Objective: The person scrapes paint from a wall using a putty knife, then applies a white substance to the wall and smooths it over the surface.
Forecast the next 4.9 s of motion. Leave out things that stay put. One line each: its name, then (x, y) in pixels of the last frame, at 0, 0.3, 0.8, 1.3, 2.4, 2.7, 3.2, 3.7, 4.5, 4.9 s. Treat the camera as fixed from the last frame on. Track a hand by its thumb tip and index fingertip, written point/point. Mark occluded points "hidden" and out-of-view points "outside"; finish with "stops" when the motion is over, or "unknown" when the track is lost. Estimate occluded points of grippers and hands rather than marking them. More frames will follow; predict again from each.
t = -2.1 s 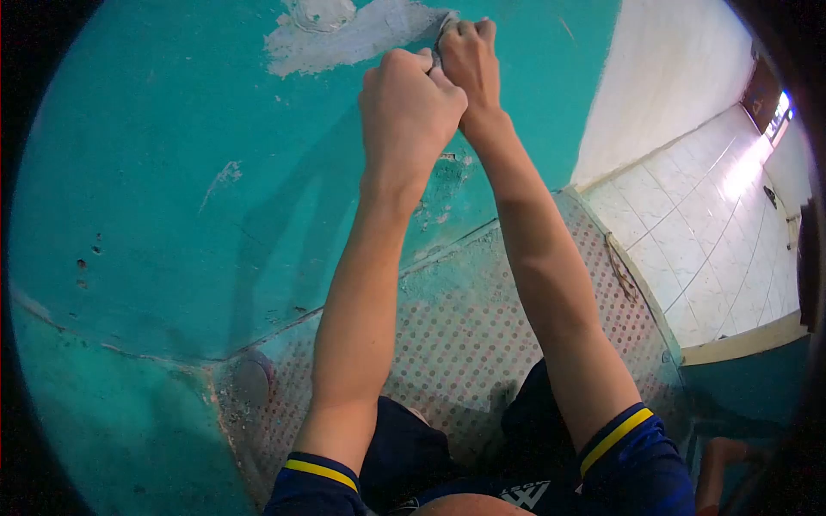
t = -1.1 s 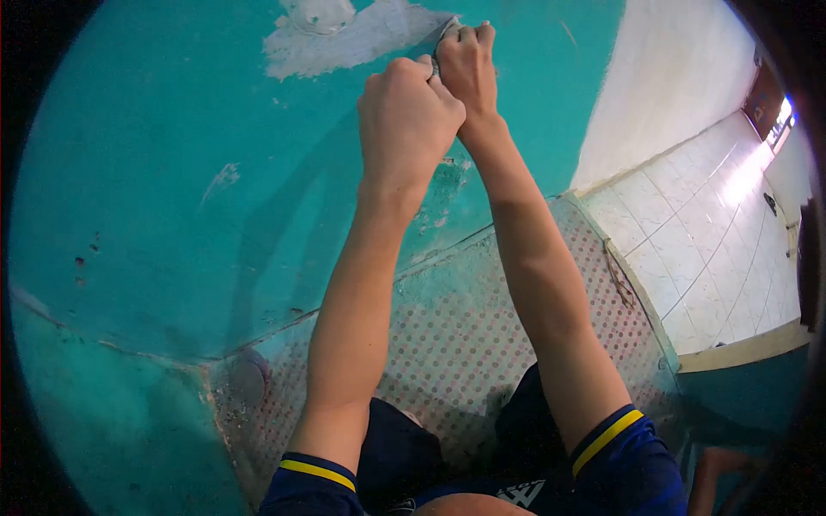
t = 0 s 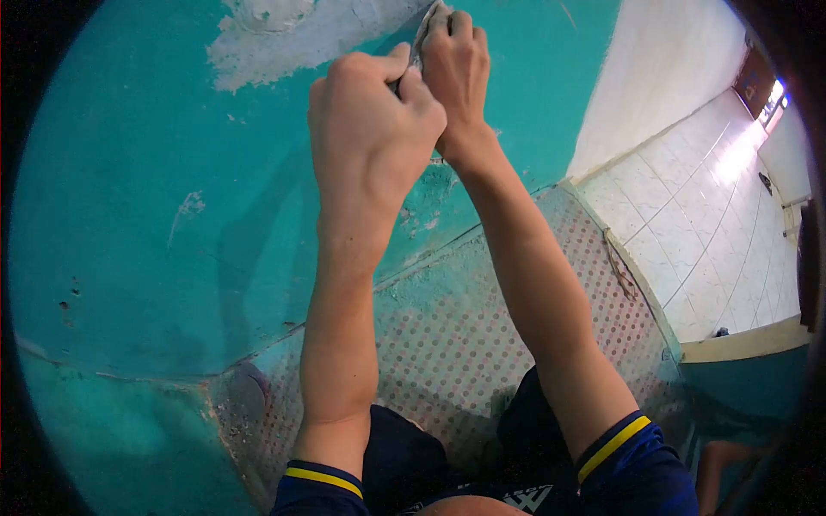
putty knife with black handle: (416, 59) (433, 53) (426, 59) (426, 57) (426, 58) (426, 58) (411, 58) (429, 56) stops
left hand: (417, 76)/(403, 55) (436, 74)/(417, 51) (430, 69)/(414, 49) (433, 68)/(414, 45) (437, 72)/(419, 48) (432, 71)/(421, 41) (425, 74)/(412, 48) (436, 74)/(420, 43) (441, 76)/(427, 46) (435, 69)/(417, 43)
right hand: (428, 44)/(444, 24) (429, 43)/(442, 22) (430, 47)/(445, 23) (424, 42)/(442, 16) (444, 37)/(458, 9) (444, 36)/(457, 15) (436, 34)/(446, 28) (441, 34)/(451, 26) (435, 43)/(447, 25) (441, 44)/(451, 25)

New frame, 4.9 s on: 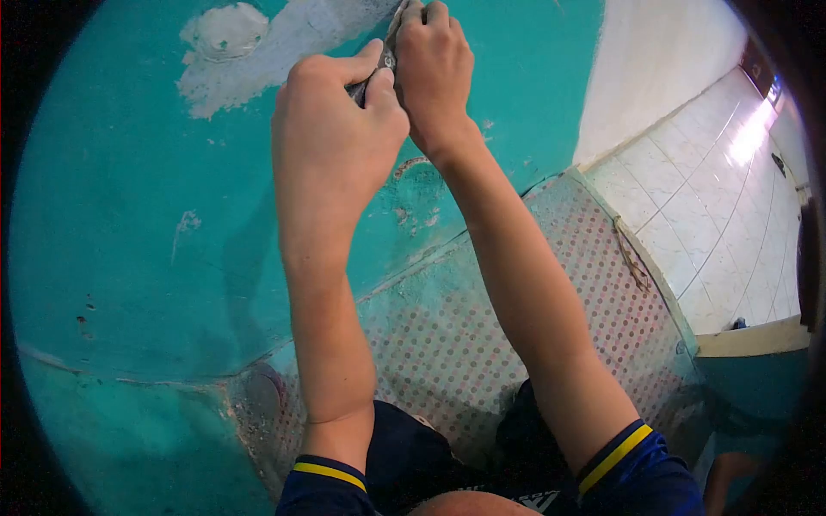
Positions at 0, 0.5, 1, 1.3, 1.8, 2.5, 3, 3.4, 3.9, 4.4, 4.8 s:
putty knife with black handle: (388, 57) (343, 60) (340, 45) (240, 78) (283, 67) (226, 101) (221, 113) (214, 114) (242, 107) (363, 107) (440, 197)
left hand: (383, 72)/(368, 47) (331, 75)/(320, 62) (324, 55)/(320, 39) (224, 96)/(230, 77) (280, 72)/(273, 66) (198, 117)/(195, 111) (204, 129)/(197, 124) (202, 126)/(193, 126) (226, 125)/(218, 148) (342, 120)/(326, 124) (427, 215)/(421, 207)
right hand: (405, 41)/(414, 20) (385, 51)/(401, 22) (331, 72)/(368, 7) (247, 124)/(257, 41) (285, 115)/(305, 37) (250, 152)/(242, 74) (237, 146)/(238, 84) (233, 145)/(238, 81) (260, 111)/(266, 77) (192, 198)/(191, 174) (180, 258)/(183, 250)

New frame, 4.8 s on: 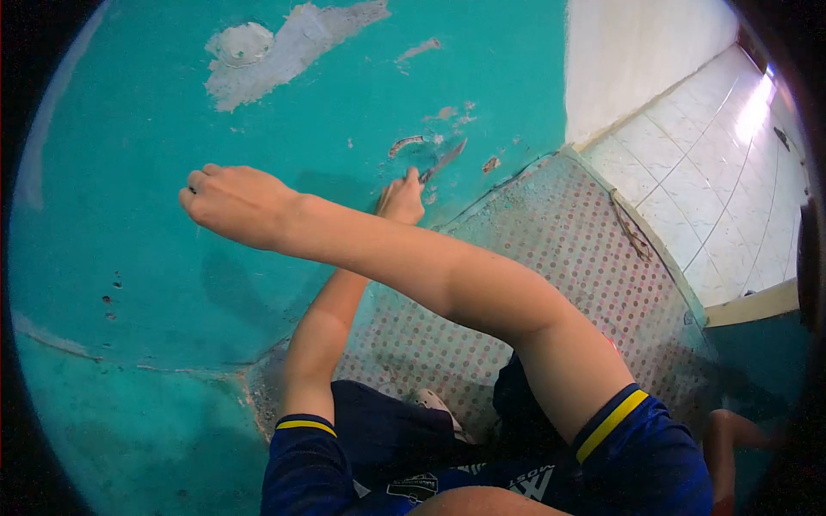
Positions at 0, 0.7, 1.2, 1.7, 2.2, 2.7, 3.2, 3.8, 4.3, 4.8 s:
putty knife with black handle: (431, 172) (463, 184) (410, 135) (301, 78) (234, 105) (198, 128) (230, 103) (228, 100) (227, 101) (248, 116)
left hand: (420, 188)/(415, 182) (463, 228)/(470, 216) (421, 181)/(431, 177) (321, 141)/(329, 153) (232, 119)/(224, 106) (190, 137)/(183, 138) (227, 108)/(220, 112) (222, 104)/(216, 124) (231, 103)/(223, 121) (241, 120)/(234, 125)
right hand: (209, 211)/(212, 205) (198, 175)/(212, 170) (204, 165)/(233, 147) (210, 139)/(240, 124) (266, 156)/(272, 140) (322, 196)/(325, 185) (434, 256)/(444, 244) (439, 244)/(452, 240) (449, 242)/(461, 239) (456, 235)/(467, 233)

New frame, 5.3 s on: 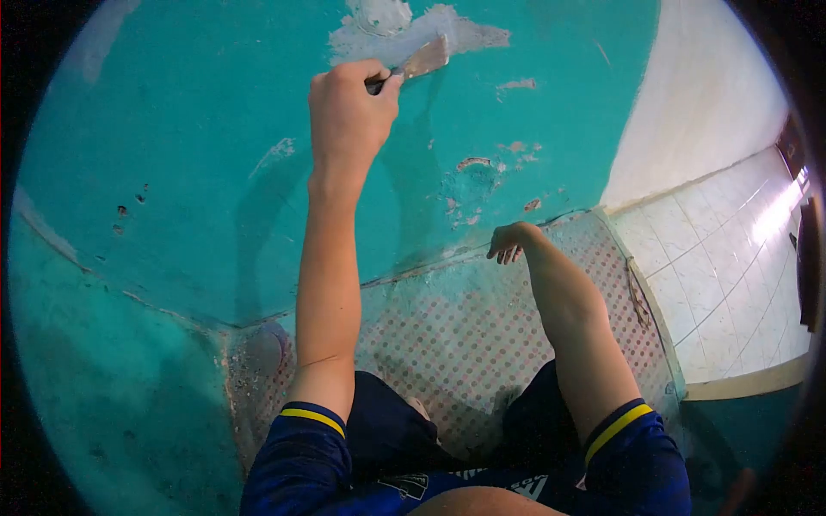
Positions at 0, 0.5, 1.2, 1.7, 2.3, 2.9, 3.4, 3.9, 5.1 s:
putty knife with black handle: (401, 74) (469, 86) (400, 55) (410, 59) (408, 49) (472, 89) (426, 97) (495, 102) (459, 107)
left hand: (400, 76)/(382, 75) (466, 87)/(455, 83) (395, 56)/(383, 60) (400, 57)/(390, 59) (405, 53)/(391, 55) (473, 94)/(456, 101) (425, 98)/(408, 98) (497, 107)/(478, 112) (452, 104)/(429, 104)
right hand: (488, 258)/(494, 258) (482, 253)/(490, 254) (474, 258)/(482, 257) (483, 263)/(491, 261) (479, 260)/(486, 258) (488, 257)/(496, 261) (489, 283)/(500, 287) (473, 264)/(478, 254) (479, 265)/(481, 254)

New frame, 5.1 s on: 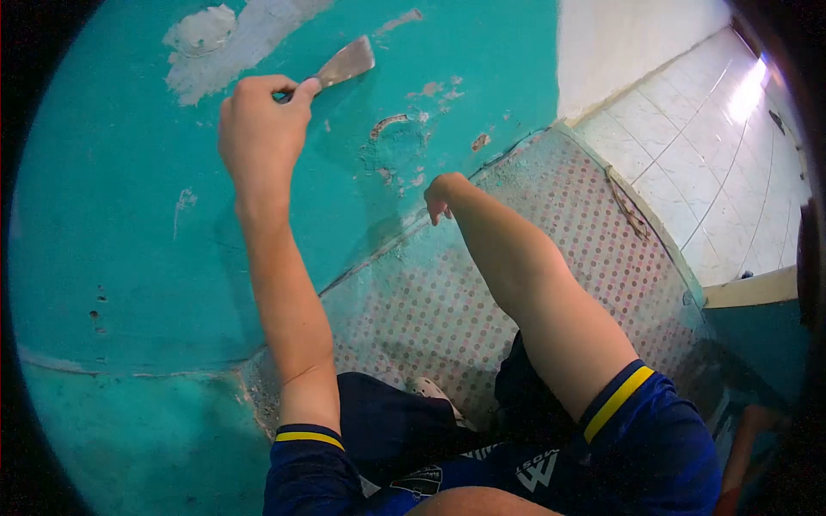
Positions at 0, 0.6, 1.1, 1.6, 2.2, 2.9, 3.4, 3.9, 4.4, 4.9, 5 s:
putty knife with black handle: (318, 81) (306, 83) (297, 85) (295, 83) (302, 79) (273, 76) (214, 90) (278, 51) (300, 43) (326, 36) (316, 36)
left hand: (305, 83)/(284, 94) (295, 80)/(276, 91) (282, 85)/(268, 97) (282, 83)/(268, 93) (284, 82)/(273, 90) (264, 83)/(252, 88) (201, 102)/(197, 100) (269, 56)/(262, 54) (287, 42)/(282, 45) (318, 42)/(313, 42) (310, 44)/(305, 45)
right hand: (436, 229)/(438, 214) (428, 228)/(434, 215) (432, 228)/(438, 214) (432, 228)/(451, 226) (429, 229)/(447, 228) (362, 196)/(374, 180) (248, 75)/(259, 39) (304, 32)/outside (327, 17)/outside (349, 18)/outside (343, 23)/(353, 2)

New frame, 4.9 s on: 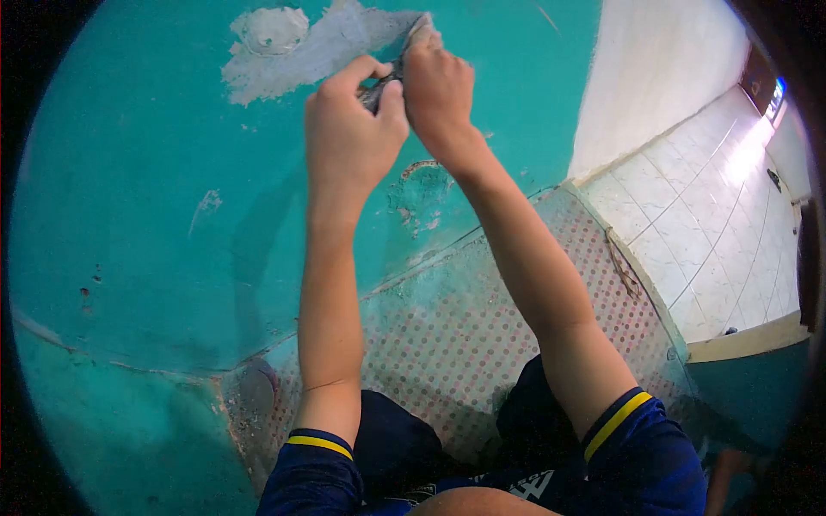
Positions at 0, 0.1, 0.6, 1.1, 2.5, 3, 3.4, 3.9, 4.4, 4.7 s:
putty knife with black handle: (395, 74) (386, 71) (397, 69) (395, 68) (270, 112) (315, 86) (300, 90) (315, 90) (322, 83) (321, 86)
left hand: (396, 81)/(389, 78) (388, 80)/(382, 79) (395, 82)/(390, 78) (387, 77)/(380, 81) (279, 114)/(274, 106) (307, 97)/(309, 75) (293, 95)/(296, 81) (316, 102)/(315, 85) (311, 100)/(307, 83) (314, 97)/(310, 80)
right hand: (414, 59)/(430, 34) (407, 63)/(420, 44) (416, 57)/(424, 52) (409, 61)/(421, 52) (301, 98)/(325, 57) (336, 69)/(359, 28) (326, 85)/(348, 46) (346, 82)/(369, 36) (340, 82)/(360, 38) (344, 74)/(365, 33)

